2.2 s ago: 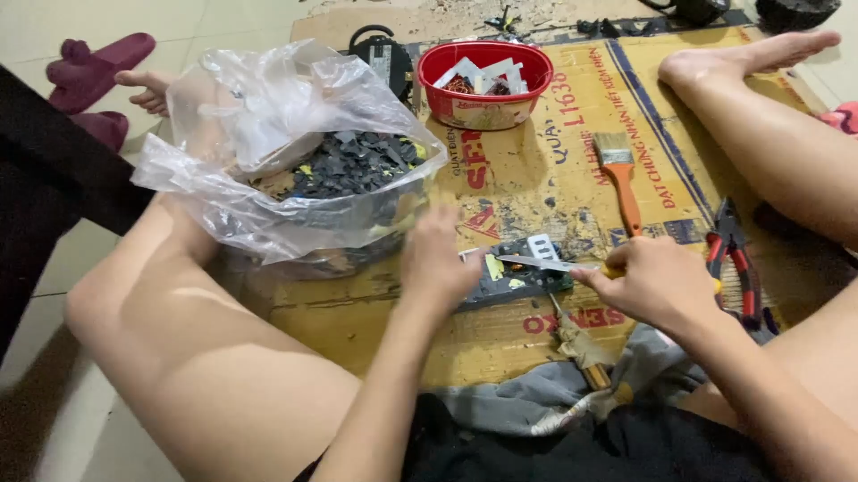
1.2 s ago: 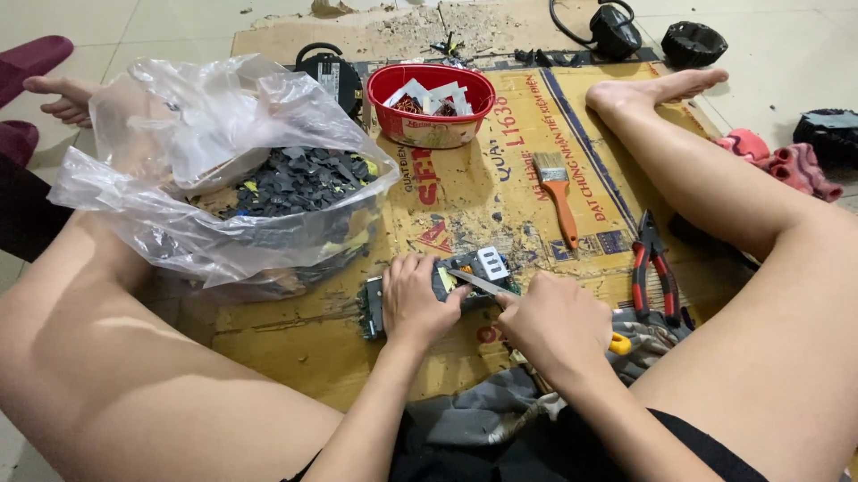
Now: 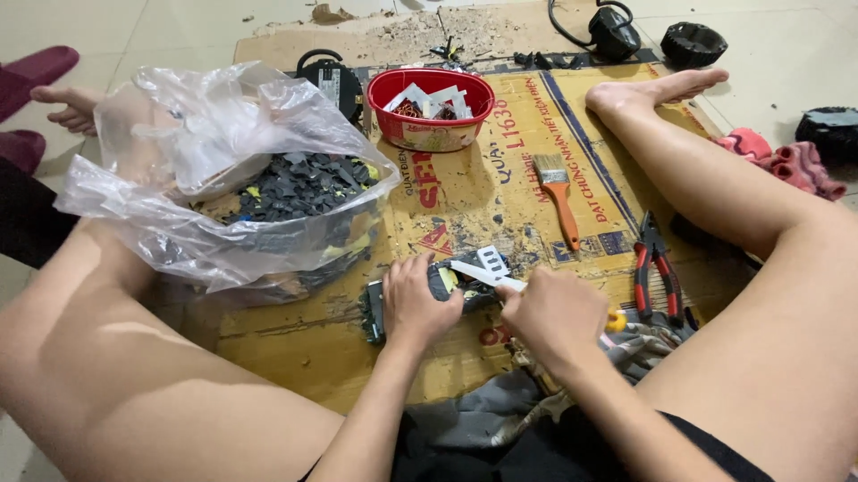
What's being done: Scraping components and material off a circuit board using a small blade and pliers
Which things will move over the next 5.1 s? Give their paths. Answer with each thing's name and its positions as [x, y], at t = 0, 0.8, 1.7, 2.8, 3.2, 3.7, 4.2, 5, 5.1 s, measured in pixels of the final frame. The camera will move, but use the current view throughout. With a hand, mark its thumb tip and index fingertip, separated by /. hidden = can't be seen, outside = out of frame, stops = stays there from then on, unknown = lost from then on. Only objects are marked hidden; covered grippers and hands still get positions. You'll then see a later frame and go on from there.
circuit board with dark grey coating: [440, 285] [454, 285] [456, 283] [456, 283] [453, 284] [460, 284] [464, 285] [451, 286] [455, 282]
knife with yellow handle: [528, 291] [549, 274] [582, 263] [581, 262] [569, 255] [569, 252] [570, 251] [593, 277] [593, 272]
left hand: [460, 294]/[433, 257] [463, 261]/[457, 264] [450, 254]/[453, 249] [305, 179]/[324, 137] [436, 260]/[427, 259] [449, 270]/[443, 263] [448, 263]/[442, 267] [378, 268]/[396, 241] [424, 313]/[391, 261]
right hand: [504, 292]/[541, 314] [534, 277]/[564, 300] [571, 264]/[595, 275] [567, 261]/[595, 285] [564, 255]/[600, 293] [562, 253]/[576, 281] [563, 252]/[576, 275] [591, 292]/[600, 280] [592, 286]/[599, 275]

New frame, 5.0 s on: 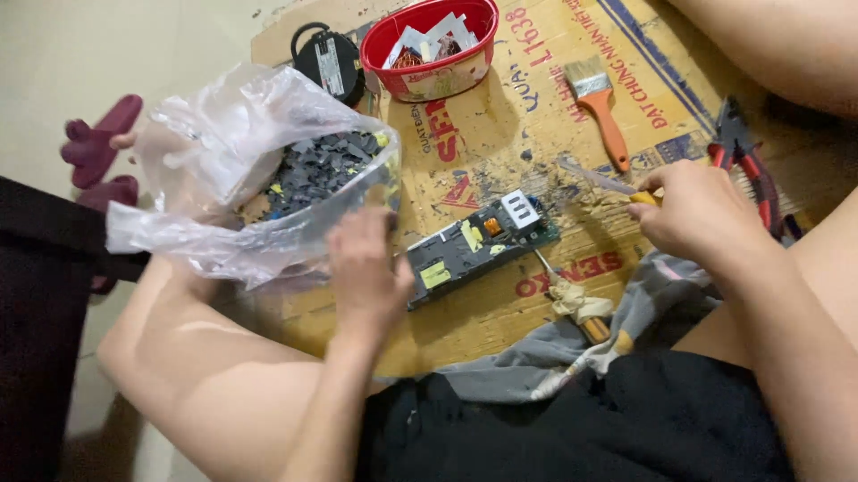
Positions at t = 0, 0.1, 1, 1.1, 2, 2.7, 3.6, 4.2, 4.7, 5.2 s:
circuit board with dark grey coating: [469, 248] [473, 242] [500, 237] [512, 229] [534, 212] [504, 213] [518, 196] [481, 228] [480, 234] [475, 237]
knife with yellow handle: [641, 195] [644, 188] [647, 173] [647, 173] [647, 173] [601, 204] [604, 196] [616, 199] [589, 212] [579, 212]
screwdriver with cloth-wrapped handle: [570, 296] [570, 296] [620, 249] [640, 251] [662, 225] hidden hidden hidden hidden hidden
left hand: [391, 249]/[399, 218] [454, 279]/[407, 236] [483, 296]/[430, 251] [496, 281]/[444, 254] [533, 258]/[492, 218] [526, 184]/[472, 208] [471, 166]/[532, 161] [438, 214]/[457, 200] [443, 231]/[468, 204] [436, 224]/[460, 205]
right hand: [640, 215]/[654, 196] [643, 206]/[655, 189] [659, 259]/[672, 260] [688, 255]/[700, 253] [664, 198]/[690, 176] [567, 181]/[563, 209] [552, 196]/[563, 210] [605, 184]/[616, 231] [576, 195]/[600, 235] [563, 192]/[591, 238]

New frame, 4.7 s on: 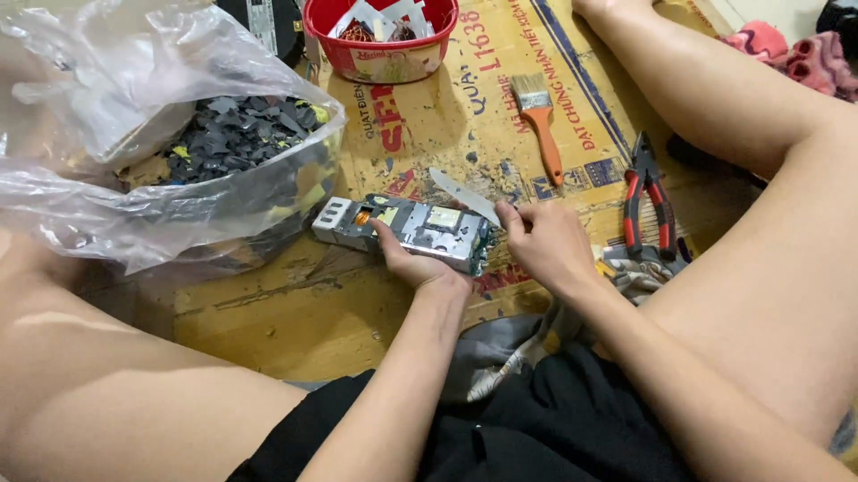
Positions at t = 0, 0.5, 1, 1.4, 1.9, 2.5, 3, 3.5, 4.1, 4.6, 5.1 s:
knife with yellow handle: [512, 224] [504, 222] [496, 221] [497, 223] [510, 224] [509, 216] [499, 220] [493, 216] stops
right hand: [503, 207]/[518, 247] [492, 201]/[510, 249] [489, 204]/[514, 255] [491, 211]/[516, 261] [479, 217]/[514, 253] [491, 200]/[503, 244] [488, 198]/[510, 246] [482, 195]/[510, 240] [478, 198]/[514, 241] [480, 201]/[516, 246] [478, 207]/[518, 246]

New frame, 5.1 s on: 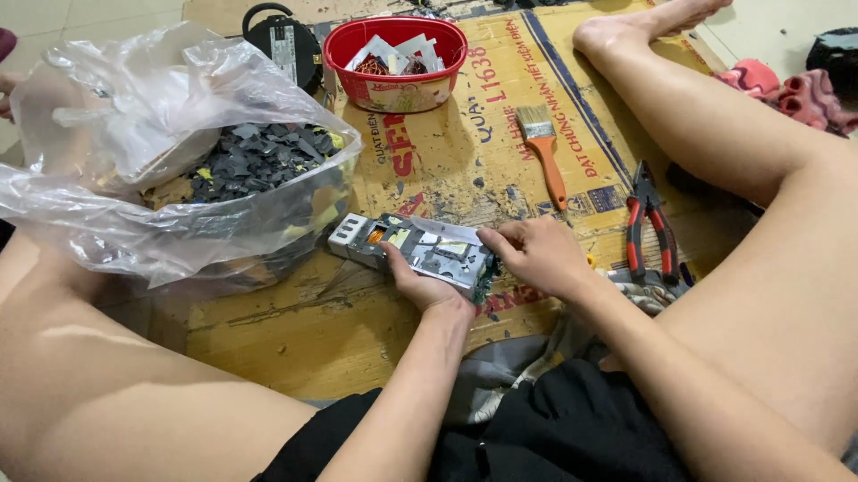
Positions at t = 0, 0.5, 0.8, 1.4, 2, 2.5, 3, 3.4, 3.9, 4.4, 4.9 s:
knife with yellow handle: [496, 242] [497, 237] [557, 201] [502, 247] [496, 248] [498, 252] [493, 248] [502, 247] stops
right hand: [484, 228]/[522, 266] [483, 227]/[523, 261] [548, 188]/[571, 245] [491, 226]/[516, 261] [484, 227]/[520, 270] [489, 237]/[523, 281] [478, 249]/[523, 276] [477, 244]/[524, 276] [480, 242]/[519, 279] [479, 245]/[519, 281] [483, 236]/[523, 274]

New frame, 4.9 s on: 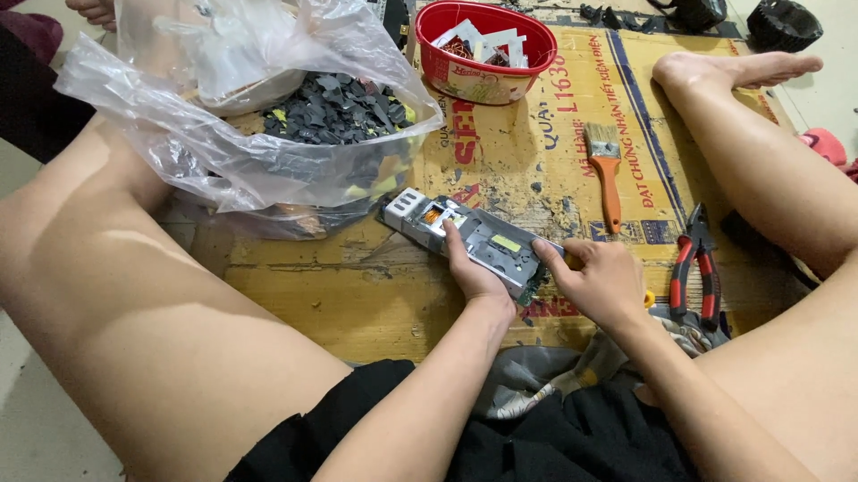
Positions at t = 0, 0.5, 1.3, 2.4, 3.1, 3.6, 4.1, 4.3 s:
knife with yellow handle: [560, 253] [560, 254] [554, 265] [536, 291] [543, 268] [543, 281] [605, 241] [588, 255]
right hand: [542, 239]/[573, 284] [541, 239]/[576, 282] [551, 245]/[555, 288] [533, 273]/[554, 329] [539, 251]/[564, 311] [542, 265]/[556, 323] [582, 233]/[604, 268] [580, 250]/[577, 284]

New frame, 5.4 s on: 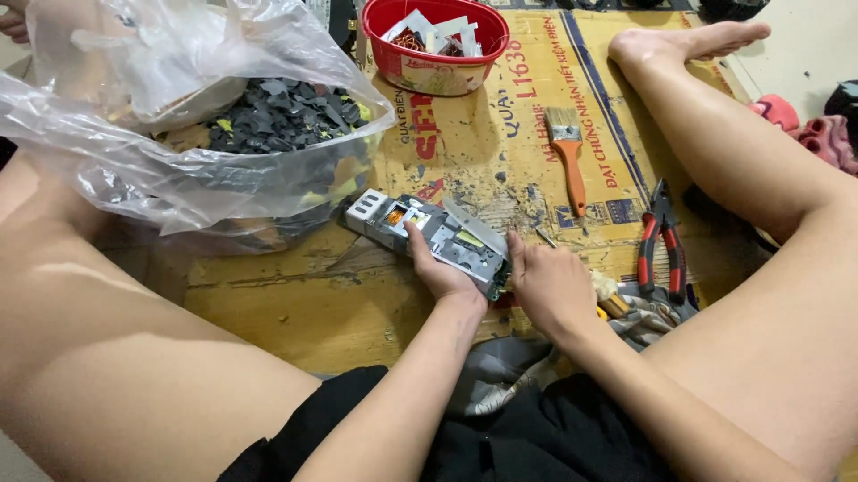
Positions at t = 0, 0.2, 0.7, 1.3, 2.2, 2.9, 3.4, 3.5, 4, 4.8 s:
knife with yellow handle: [517, 258] [518, 260] [515, 262] [517, 267] [526, 260] [576, 215] [520, 257] [519, 259] stops
right hand: [511, 235]/[535, 288] [510, 234]/[532, 288] [511, 239]/[534, 299] [510, 246]/[529, 307] [499, 244]/[540, 296] [578, 195]/[576, 260] [524, 248]/[520, 295] [522, 250]/[518, 299] stops

